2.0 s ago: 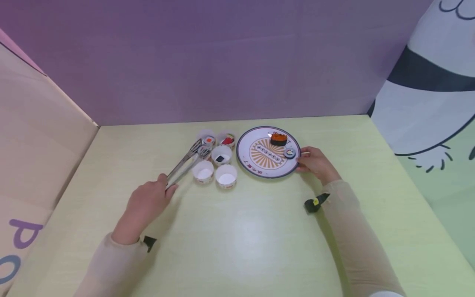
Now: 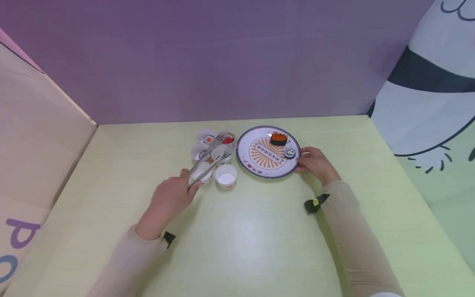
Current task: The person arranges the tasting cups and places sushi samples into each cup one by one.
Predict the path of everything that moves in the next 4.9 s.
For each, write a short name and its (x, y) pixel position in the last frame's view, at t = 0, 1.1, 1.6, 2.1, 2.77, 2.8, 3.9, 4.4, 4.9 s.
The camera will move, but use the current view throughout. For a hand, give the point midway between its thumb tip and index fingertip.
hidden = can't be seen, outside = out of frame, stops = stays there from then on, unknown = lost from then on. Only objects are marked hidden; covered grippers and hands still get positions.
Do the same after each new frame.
metal tongs: (206, 162) (262, 163) (270, 164) (275, 165) (274, 164) (273, 164) (228, 164) (213, 172) (201, 179)
round sushi roll with green and orange filling: (289, 153) (289, 153) (289, 153) (289, 153) (288, 152) (288, 152) (252, 148) (240, 159) (230, 167)
left hand: (195, 181) (248, 175) (259, 175) (262, 177) (260, 174) (259, 174) (214, 180) (195, 190) (185, 197)

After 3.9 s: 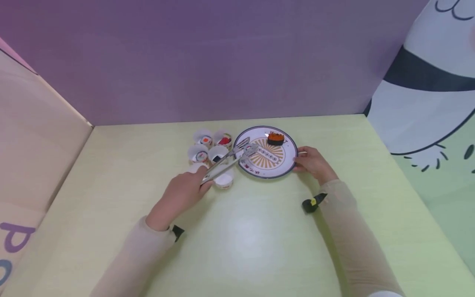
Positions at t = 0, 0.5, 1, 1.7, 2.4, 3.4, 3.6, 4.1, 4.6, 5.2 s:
metal tongs: (225, 164) (210, 173) (198, 180) (195, 185) (196, 183) (201, 170) (205, 168) (230, 165) (249, 162) (257, 157)
round sushi roll with green and orange filling: (249, 148) (237, 160) (227, 167) (226, 173) (225, 177) (225, 177) (225, 177) (225, 177) hidden hidden
left hand: (210, 181) (192, 191) (181, 198) (180, 201) (181, 201) (184, 190) (189, 185) (215, 182) (238, 178) (246, 173)

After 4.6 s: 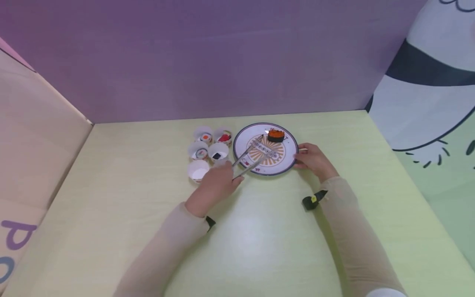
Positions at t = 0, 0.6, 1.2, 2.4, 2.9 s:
metal tongs: (249, 159) (257, 153) (261, 149) (262, 148) (258, 146)
left hand: (238, 175) (246, 170) (253, 166) (252, 159) (246, 155)

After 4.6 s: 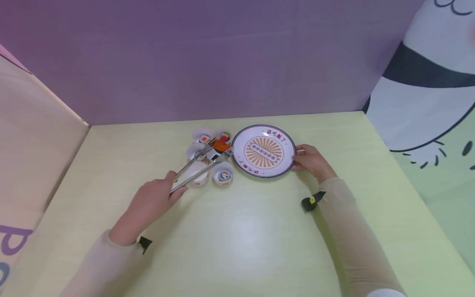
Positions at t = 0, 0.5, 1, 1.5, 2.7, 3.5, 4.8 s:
metal tongs: (196, 168) (185, 177) (172, 185) (168, 192) (169, 192) (167, 178) (159, 158)
orange roe sushi wrapped in seaweed: (221, 147) (210, 154) (200, 161) (197, 167) (198, 174) stops
left hand: (182, 185) (170, 195) (159, 204) (157, 210) (158, 213) (155, 201) (152, 179)

